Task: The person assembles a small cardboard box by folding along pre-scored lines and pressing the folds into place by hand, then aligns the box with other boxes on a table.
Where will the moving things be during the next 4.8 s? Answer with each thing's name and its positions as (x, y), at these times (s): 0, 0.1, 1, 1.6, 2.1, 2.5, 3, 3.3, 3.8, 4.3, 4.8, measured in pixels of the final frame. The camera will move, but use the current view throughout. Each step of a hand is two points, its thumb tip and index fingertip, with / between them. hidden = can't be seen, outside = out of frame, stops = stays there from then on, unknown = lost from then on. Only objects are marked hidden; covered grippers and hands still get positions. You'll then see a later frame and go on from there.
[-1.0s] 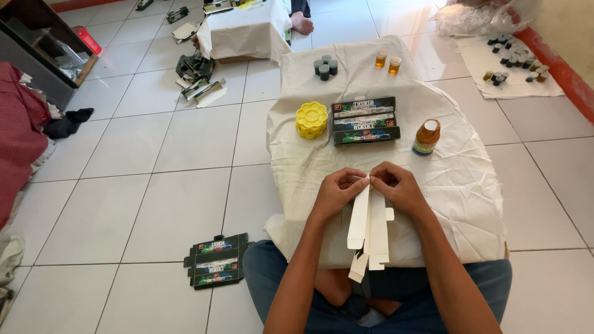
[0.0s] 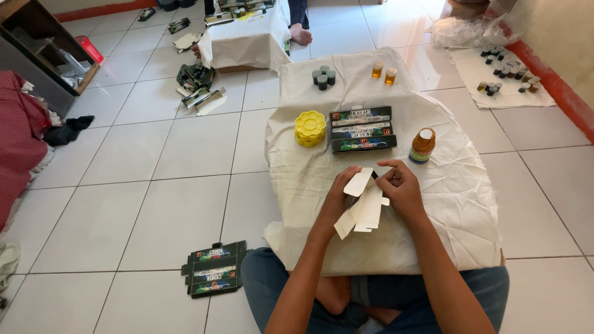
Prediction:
folding cardboard box, dark print with white inside: (362, 203) (362, 205) (349, 173) (358, 180) (355, 185) (354, 190) (369, 204) (371, 209) (369, 215) (369, 219) (372, 220)
left hand: (360, 192)/(361, 166) (359, 193)/(361, 168) (367, 199)/(354, 178) (356, 183)/(346, 165) (355, 180)/(332, 155) (355, 180)/(334, 156) (360, 191)/(352, 166) (355, 182)/(354, 174) (354, 178)/(355, 179) (356, 180)/(357, 185) (361, 180)/(361, 185)
right hand: (379, 181)/(379, 166) (378, 181)/(377, 166) (372, 184)/(370, 182) (371, 197)/(370, 160) (369, 199)/(369, 156) (369, 197)/(365, 160) (373, 177)/(374, 164) (372, 177)/(372, 166) (372, 181)/(367, 174) (373, 183)/(367, 180) (373, 185)/(369, 183)

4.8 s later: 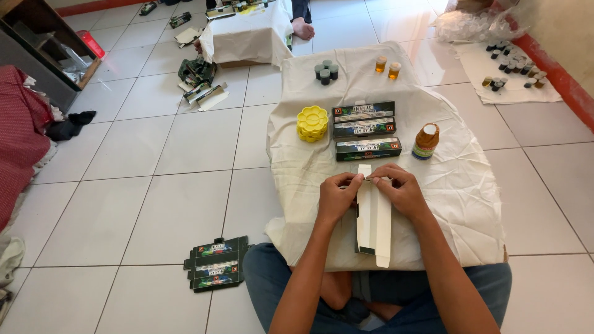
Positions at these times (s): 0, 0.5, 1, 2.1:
left hand: (362, 176)/(362, 181) (363, 177)/(363, 184) (361, 178)/(363, 182) (362, 178)/(357, 169)

